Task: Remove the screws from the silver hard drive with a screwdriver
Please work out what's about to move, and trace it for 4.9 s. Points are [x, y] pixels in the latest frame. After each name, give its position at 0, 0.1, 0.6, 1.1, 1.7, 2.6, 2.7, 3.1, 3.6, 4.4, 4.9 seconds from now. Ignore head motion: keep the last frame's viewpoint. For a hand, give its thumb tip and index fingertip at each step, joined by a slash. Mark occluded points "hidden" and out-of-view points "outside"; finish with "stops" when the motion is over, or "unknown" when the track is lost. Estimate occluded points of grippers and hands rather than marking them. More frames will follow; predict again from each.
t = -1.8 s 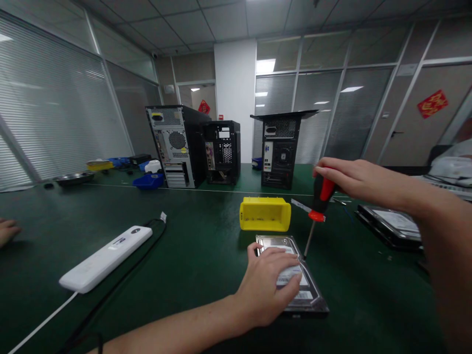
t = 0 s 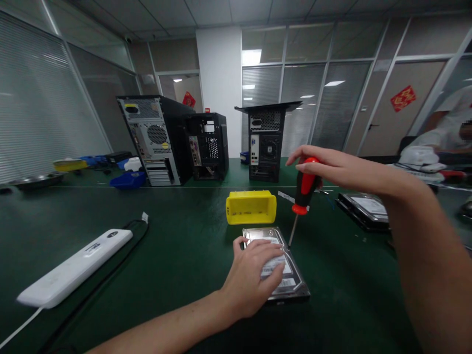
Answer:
red and black screwdriver: [302, 200] [303, 201] [301, 200] [299, 199] [291, 197] [294, 198] [296, 198] [298, 197] [297, 196] [297, 199] [293, 199]
left hand: [284, 264]/[292, 257] [284, 263]/[293, 256] [285, 265]/[293, 256] [285, 265]/[293, 256] [292, 276]/[299, 256] [292, 250]/[292, 248] [292, 249]/[293, 250] [293, 247]/[293, 249] [294, 248]/[294, 249] [293, 248]/[294, 249] [302, 256]/[295, 249]
right hand: [296, 166]/[289, 168] [302, 168]/[288, 166] [292, 176]/[286, 164] [290, 182]/[287, 157] [284, 183]/[281, 167] [282, 178]/[281, 161] [286, 180]/[283, 161] [291, 178]/[285, 159] [285, 179]/[283, 167] [288, 182]/[288, 166] [286, 186]/[282, 174]

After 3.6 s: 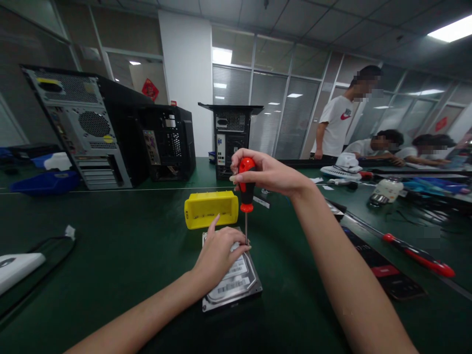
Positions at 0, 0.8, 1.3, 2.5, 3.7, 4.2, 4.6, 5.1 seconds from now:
left hand: [250, 248]/[251, 248] [250, 248]/[251, 248] [256, 255]/[252, 249] [260, 263]/[252, 249] stops
right hand: [235, 182]/[235, 169] [238, 185]/[238, 169] [236, 189]/[233, 176] [238, 181]/[235, 173] [242, 169]/[245, 176] [242, 167]/[249, 178] [239, 170]/[244, 177] [235, 173]/[249, 182]

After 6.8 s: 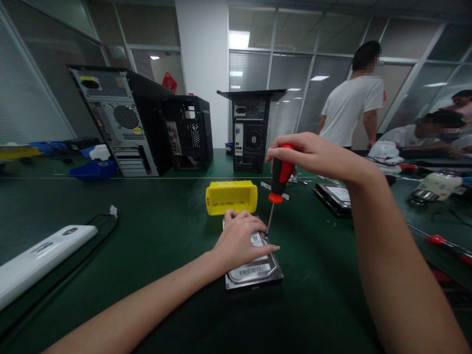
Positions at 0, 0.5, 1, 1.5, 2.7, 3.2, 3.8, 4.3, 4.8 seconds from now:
right hand: [272, 157]/[267, 164] [275, 178]/[268, 162] stops

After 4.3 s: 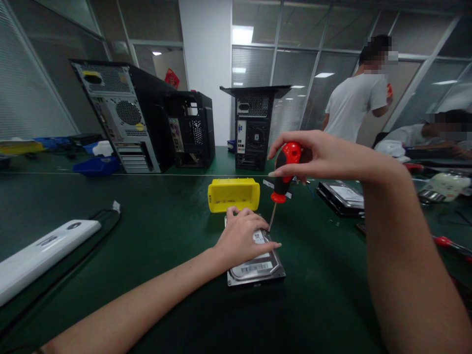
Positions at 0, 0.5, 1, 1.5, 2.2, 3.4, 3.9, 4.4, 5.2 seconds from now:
right hand: [276, 175]/[271, 161] [278, 175]/[269, 161] [277, 176]/[270, 161] [277, 176]/[269, 161] [278, 176]/[271, 162] [283, 181]/[273, 163] [272, 180]/[266, 165] [268, 161]/[279, 161] [280, 162]/[287, 161]

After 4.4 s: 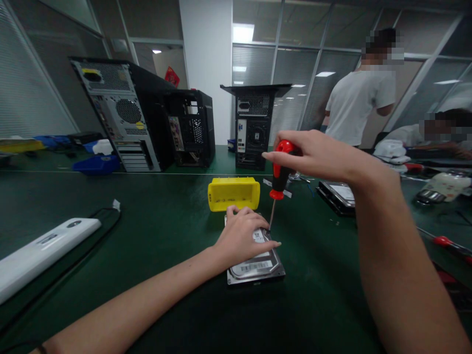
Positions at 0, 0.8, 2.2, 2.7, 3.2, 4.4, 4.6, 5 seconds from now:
right hand: [268, 160]/[279, 160] [280, 161]/[286, 160] [268, 161]/[277, 160] [287, 162]/[281, 160] [275, 160]/[273, 163] [274, 162]/[266, 154] [272, 162]/[265, 154] [280, 172]/[273, 163]

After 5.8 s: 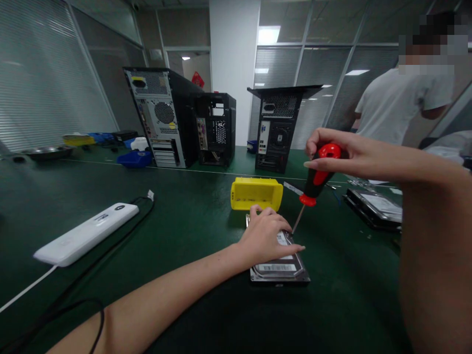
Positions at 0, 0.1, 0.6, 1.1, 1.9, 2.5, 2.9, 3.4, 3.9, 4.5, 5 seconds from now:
red and black screwdriver: [312, 191] [314, 192] [324, 192] [316, 193] [317, 192] [317, 190] [323, 191] [316, 190] [318, 193] [321, 191] [315, 191]
right hand: [309, 165]/[309, 158] [312, 165]/[311, 158] [332, 174]/[320, 167] [317, 174]/[308, 164] [308, 171]/[308, 165] [308, 156]/[306, 165] [317, 156]/[322, 166] [316, 151]/[309, 160] [321, 152]/[308, 159] [319, 158]/[323, 158] [315, 152]/[304, 157]

